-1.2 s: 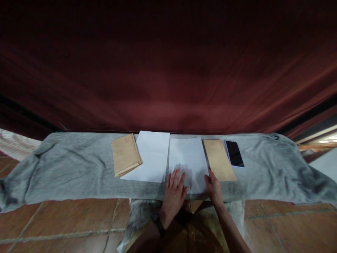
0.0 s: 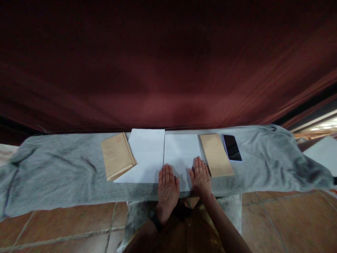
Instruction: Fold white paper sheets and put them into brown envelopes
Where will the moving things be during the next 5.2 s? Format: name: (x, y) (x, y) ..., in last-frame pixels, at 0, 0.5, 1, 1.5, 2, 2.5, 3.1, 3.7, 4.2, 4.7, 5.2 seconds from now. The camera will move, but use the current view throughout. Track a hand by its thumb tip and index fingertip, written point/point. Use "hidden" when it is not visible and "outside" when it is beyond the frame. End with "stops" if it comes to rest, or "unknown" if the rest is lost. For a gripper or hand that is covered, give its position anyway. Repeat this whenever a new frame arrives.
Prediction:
left hand: (177, 179)/(173, 165) (183, 152)/(182, 141) (177, 145)/(172, 137) (179, 143)/(176, 135) (178, 146)/(174, 137) (181, 165)/(179, 153) (180, 168)/(177, 157) (183, 189)/(181, 175) (181, 188)/(181, 174) (181, 183)/(182, 170) (180, 161)/(182, 152)
right hand: (191, 171)/(196, 159) (185, 150)/(184, 142) (187, 145)/(192, 138) (183, 142)/(185, 135) (186, 143)/(192, 135) (184, 145)/(188, 138) (191, 177)/(194, 165) (197, 185)/(197, 172) (191, 193)/(189, 179) (189, 183)/(187, 171) (186, 164)/(185, 154)

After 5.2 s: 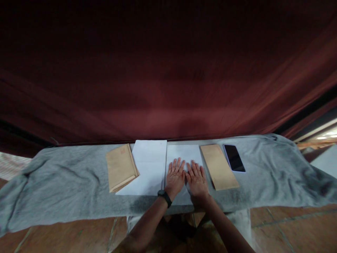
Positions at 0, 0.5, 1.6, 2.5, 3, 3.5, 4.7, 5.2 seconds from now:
left hand: (182, 172)/(184, 163) (191, 171)/(191, 162) (204, 170)/(202, 158) (180, 155)/(178, 146) (181, 159)/(178, 150) (184, 185)/(181, 172) (175, 207)/(181, 194) (171, 205)/(179, 197)
right hand: (188, 175)/(187, 164) (208, 176)/(213, 164) (225, 183)/(230, 171) (184, 155)/(184, 148) (188, 154)/(189, 147) (187, 155)/(189, 148) (199, 206)/(197, 190) (201, 204)/(196, 191)

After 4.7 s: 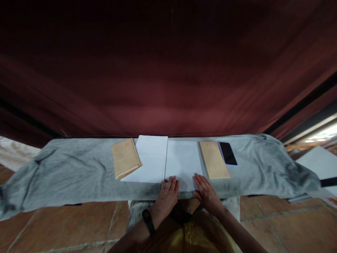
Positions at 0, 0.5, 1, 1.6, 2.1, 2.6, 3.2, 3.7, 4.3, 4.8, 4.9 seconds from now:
white paper sheet: (184, 164) (184, 165) (184, 166) (188, 167) (186, 167) (189, 159) (185, 167) stops
left hand: (174, 193)/(179, 183) (171, 191)/(178, 185) (171, 189)/(179, 186) (170, 177)/(166, 163) (169, 176)/(169, 169) (162, 154)/(160, 156) (170, 167)/(169, 157) (179, 168)/(181, 159) (181, 160)/(180, 152) (181, 151)/(177, 144) (180, 150)/(175, 143)
right hand: (195, 193)/(194, 178) (197, 191)/(193, 180) (207, 194)/(198, 181) (205, 176)/(202, 175) (202, 175)/(201, 173) (215, 158)/(214, 158) (198, 160)/(200, 151) (186, 171)/(186, 161) (187, 162)/(187, 155) (188, 149)/(193, 142) (188, 148)/(193, 142)

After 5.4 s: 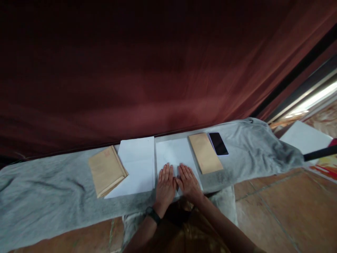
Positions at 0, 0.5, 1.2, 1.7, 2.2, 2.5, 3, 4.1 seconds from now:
left hand: (173, 180)/(172, 167) (178, 188)/(177, 175) (181, 179)/(178, 167) (176, 156)/(172, 148) (177, 154)/(176, 145) (176, 147)/(174, 140) (176, 150)/(175, 141) (169, 199)/(176, 188)
right hand: (177, 180)/(178, 168) (186, 185)/(189, 171) (187, 193)/(187, 179) (188, 193)/(186, 180) (189, 193)/(187, 180) (188, 194)/(186, 180) (189, 193)/(186, 180) (196, 192)/(188, 182)

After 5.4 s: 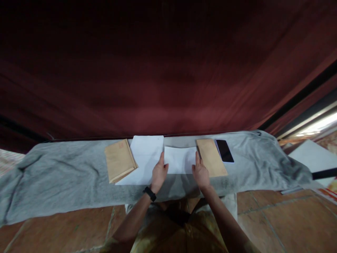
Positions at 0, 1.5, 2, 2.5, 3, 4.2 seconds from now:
left hand: (166, 165)/(163, 153) (179, 159)/(178, 151) (177, 159)/(170, 151) (176, 158)/(171, 150) (176, 158)/(174, 149) (175, 170)/(174, 160)
right hand: (195, 165)/(198, 153) (182, 158)/(183, 151) (185, 159)/(188, 150) (185, 159)/(188, 150) (180, 159)/(181, 152) (181, 160)/(181, 152)

